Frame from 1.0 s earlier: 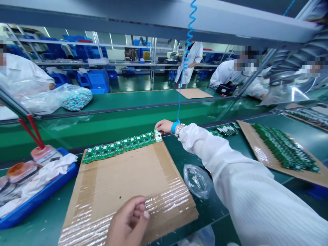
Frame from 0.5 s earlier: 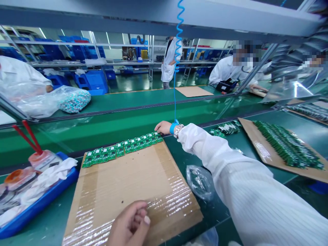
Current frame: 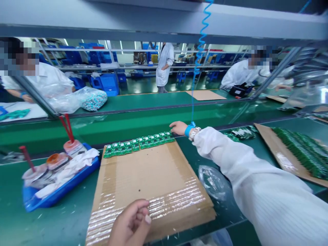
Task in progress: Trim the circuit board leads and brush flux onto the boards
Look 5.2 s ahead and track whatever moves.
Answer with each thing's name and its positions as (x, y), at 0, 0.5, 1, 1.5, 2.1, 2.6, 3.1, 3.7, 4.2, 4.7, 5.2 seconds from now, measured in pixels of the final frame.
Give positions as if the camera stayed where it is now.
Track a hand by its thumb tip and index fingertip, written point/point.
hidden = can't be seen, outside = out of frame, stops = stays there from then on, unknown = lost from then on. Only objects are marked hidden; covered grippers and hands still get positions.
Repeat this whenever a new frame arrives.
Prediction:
red-handled flux brush: (28, 159) (28, 159) (25, 165) (0, 166) (2, 150) outside (0, 151) (36, 144) (134, 139) (131, 136) (127, 139)
left hand: (148, 210)/(147, 204) (82, 231)/(87, 220) (5, 238)/(15, 237) (23, 233)/(34, 233) (23, 233)/(35, 231) (23, 231)/(36, 230) (24, 230)/(37, 229) (22, 231)/(33, 229) (98, 161)/(102, 153) (110, 157)/(111, 149) (111, 159)/(110, 152)
right hand: (167, 129)/(169, 128) (163, 149)/(162, 149) (29, 179)/(49, 158) (15, 161)/(24, 168) (16, 147)/(29, 154) (2, 153)/(17, 160) (13, 141)/(26, 151) (49, 132)/(56, 144) (132, 135)/(140, 138) (131, 138)/(134, 141) (128, 142)/(129, 147)

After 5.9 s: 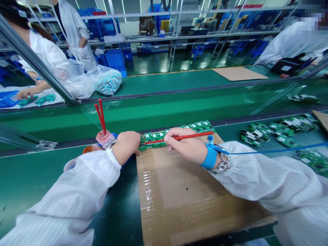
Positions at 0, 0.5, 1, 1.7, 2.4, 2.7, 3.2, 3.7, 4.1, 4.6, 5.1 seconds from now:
red-handled flux brush: (176, 139) (183, 138) (184, 137) (184, 141) (189, 140) (193, 143) (199, 139) (205, 143) (209, 139) (212, 144) (223, 138)
left hand: (140, 150)/(137, 143) (139, 149)/(136, 141) (148, 147)/(145, 138) (146, 145)/(143, 138) (152, 146)/(150, 137) (151, 145)/(149, 137) (158, 146)/(155, 134) (158, 144)/(156, 135) (165, 145)/(160, 133) (164, 141)/(161, 133) (170, 141)/(164, 131)
right hand: (166, 138)/(167, 145) (171, 137)/(173, 145) (172, 136)/(173, 142) (173, 140)/(174, 147) (179, 138)/(178, 145) (182, 140)/(182, 148) (186, 136)/(187, 144) (192, 139)/(195, 148) (197, 135)/(198, 143) (197, 140)/(200, 150) (208, 134)/(209, 141)

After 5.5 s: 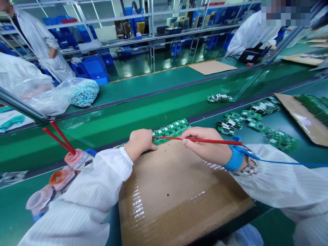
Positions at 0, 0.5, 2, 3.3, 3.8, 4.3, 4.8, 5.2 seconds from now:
red-handled flux brush: (197, 140) (200, 141) (207, 143) (222, 138) (227, 130) (227, 137) (243, 125) (233, 122)
left hand: (155, 144)/(150, 137) (156, 144)/(150, 138) (163, 140)/(158, 134) (169, 137)/(162, 131) (173, 137)/(165, 128) (175, 134)/(168, 129) (176, 134)/(169, 128) (180, 131)/(173, 124)
right hand: (185, 139)/(182, 142) (186, 140)/(182, 144) (196, 142)/(191, 147) (208, 136)/(205, 143) (213, 128)/(209, 134) (213, 134)/(209, 140) (223, 123)/(220, 128) (217, 120)/(216, 127)

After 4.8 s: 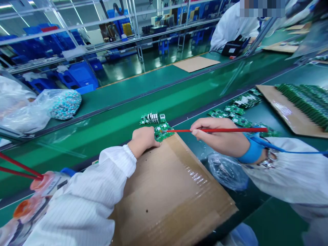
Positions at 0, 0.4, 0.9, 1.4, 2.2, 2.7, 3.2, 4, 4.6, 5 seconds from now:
red-handled flux brush: (213, 131) (204, 128) (205, 132) (215, 124) (234, 124) (240, 129) (244, 128) (234, 129) (312, 115) hidden
stack of small green circuit boards: (153, 119) (153, 119) (153, 119) (153, 119) (153, 119) (128, 131) (115, 137) (103, 140) (151, 138) (223, 136)
left hand: (158, 141)/(152, 134) (163, 137)/(156, 130) (162, 136)/(157, 130) (165, 135)/(158, 128) (166, 133)/(160, 127) unknown
right hand: (194, 129)/(193, 135) (189, 127)/(190, 133) (190, 130)/(193, 138) (198, 123)/(199, 131) (211, 122)/(213, 130) (232, 124)/(236, 136) (240, 123)/(241, 137) (231, 126)/(232, 136) (284, 109)/(279, 117) outside

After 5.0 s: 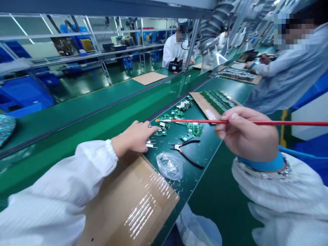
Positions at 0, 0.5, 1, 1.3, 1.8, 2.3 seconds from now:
red-handled flux brush: (241, 122) (245, 121) (238, 124) (199, 144) hidden outside
stack of small green circuit boards: (147, 142) (152, 143) (149, 146) (132, 174) hidden hidden
left hand: (144, 148)/(156, 131) (144, 150)/(157, 143) (138, 154)/(150, 141) outside/(104, 217) outside outside
right hand: (224, 116)/(225, 119) (230, 117)/(230, 121) (223, 120)/(221, 122) (180, 146)/(183, 145) unknown

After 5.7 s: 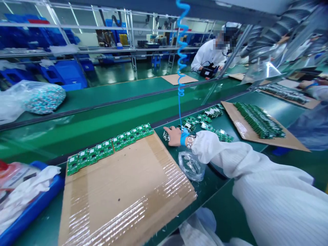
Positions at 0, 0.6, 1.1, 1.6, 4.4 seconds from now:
stack of small green circuit boards: (168, 136) (162, 143) (137, 172) (140, 174) hidden
right hand: (169, 143)/(164, 127) (160, 151)/(154, 130) (136, 188)/(131, 156) (138, 168)/(138, 150) (211, 168)/(208, 147)

